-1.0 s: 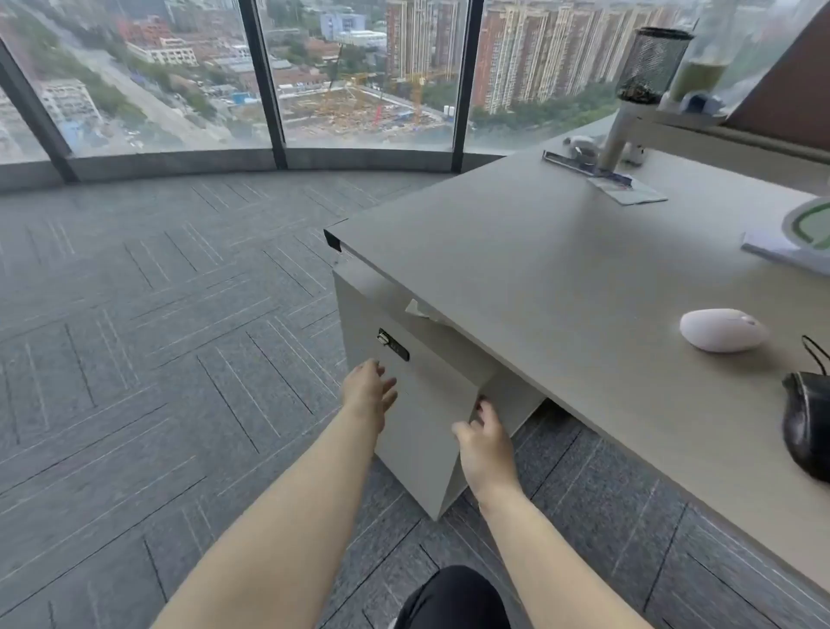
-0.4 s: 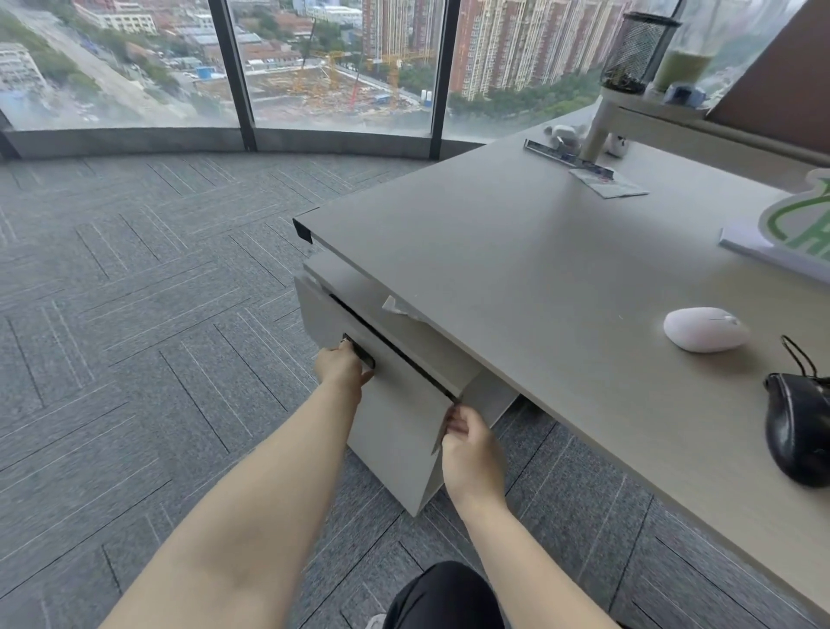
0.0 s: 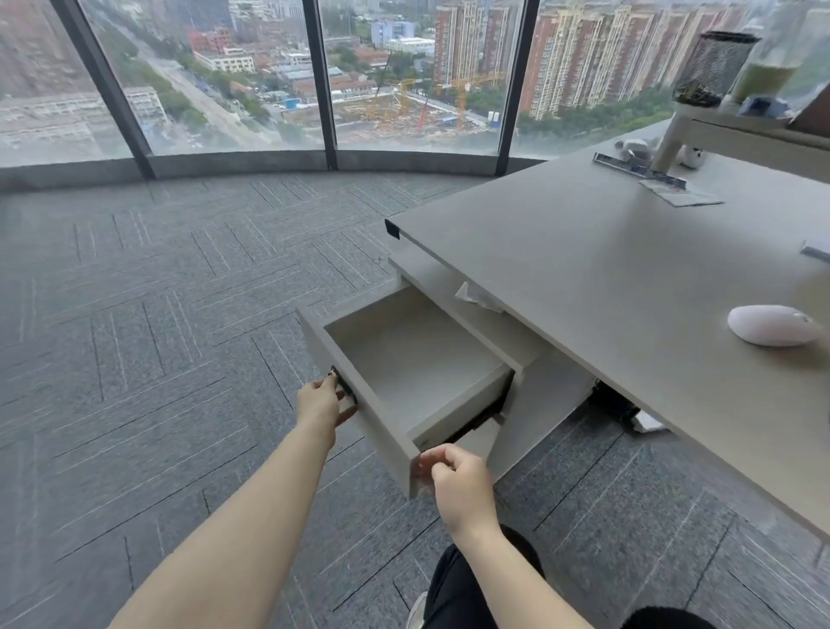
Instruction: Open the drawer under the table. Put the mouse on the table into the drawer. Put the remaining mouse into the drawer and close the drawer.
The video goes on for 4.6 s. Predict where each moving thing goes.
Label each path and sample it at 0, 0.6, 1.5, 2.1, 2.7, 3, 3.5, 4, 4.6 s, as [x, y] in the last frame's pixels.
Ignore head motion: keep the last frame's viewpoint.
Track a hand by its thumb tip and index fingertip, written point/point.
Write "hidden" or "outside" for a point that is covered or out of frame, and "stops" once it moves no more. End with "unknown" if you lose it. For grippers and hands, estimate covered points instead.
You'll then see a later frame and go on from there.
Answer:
gray cabinet drawer: [399, 374] [351, 413] [368, 390] stops
pinkish-white rounded mouse: [774, 324] [774, 324] [786, 329] [713, 280] [355, 345] [352, 368] [357, 375] [352, 388] [352, 388]
black wired mouse: hidden hidden outside outside [504, 336] [421, 357] [403, 396] [409, 399] [409, 399]
left hand: [335, 378]/[340, 383] [226, 443]/[237, 443] [766, 346]/[763, 299] [701, 295]/[678, 261] [361, 348]/[336, 332] [362, 371]/[341, 355] [351, 362]/[338, 350] [654, 321]/[660, 309] outside
right hand: [437, 475]/[413, 470] [338, 555]/[305, 556] [823, 415]/outside outside [477, 328]/[473, 303] [408, 362]/[409, 353] [401, 375]/[406, 363] [770, 332]/[750, 320] outside

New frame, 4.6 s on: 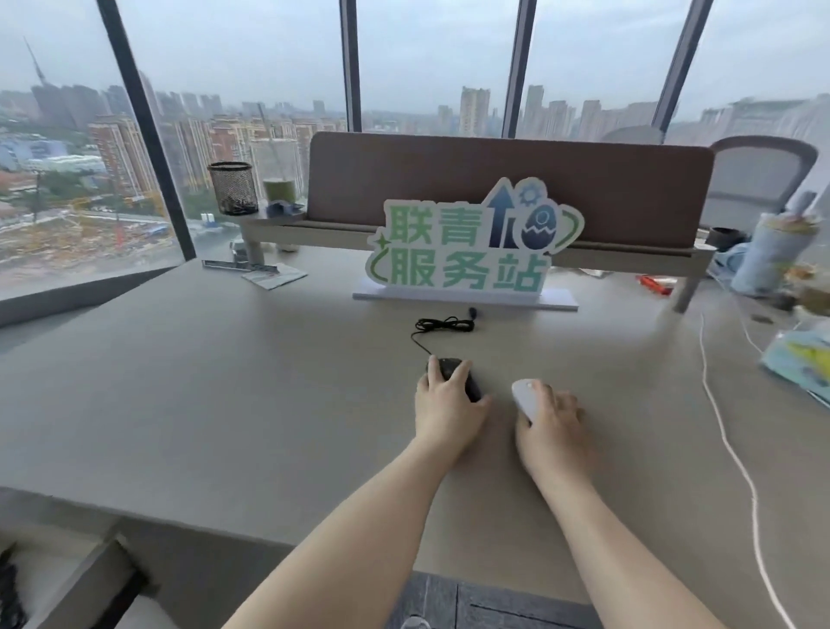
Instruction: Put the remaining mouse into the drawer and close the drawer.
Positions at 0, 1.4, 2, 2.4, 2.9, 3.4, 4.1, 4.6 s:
gray cabinet drawer: [45, 584] [45, 584] [45, 584] [45, 584] outside outside [87, 537] [107, 523]
black wired mouse: [458, 380] outside outside outside outside outside outside hidden
flat white wireless mouse: [529, 401] outside outside outside outside outside hidden hidden
left hand: [491, 397]/[471, 365] outside outside outside outside outside outside outside/[26, 532]
right hand: [525, 420]/[533, 397] outside outside outside outside outside [62, 611]/[143, 556] [108, 555]/[160, 528]

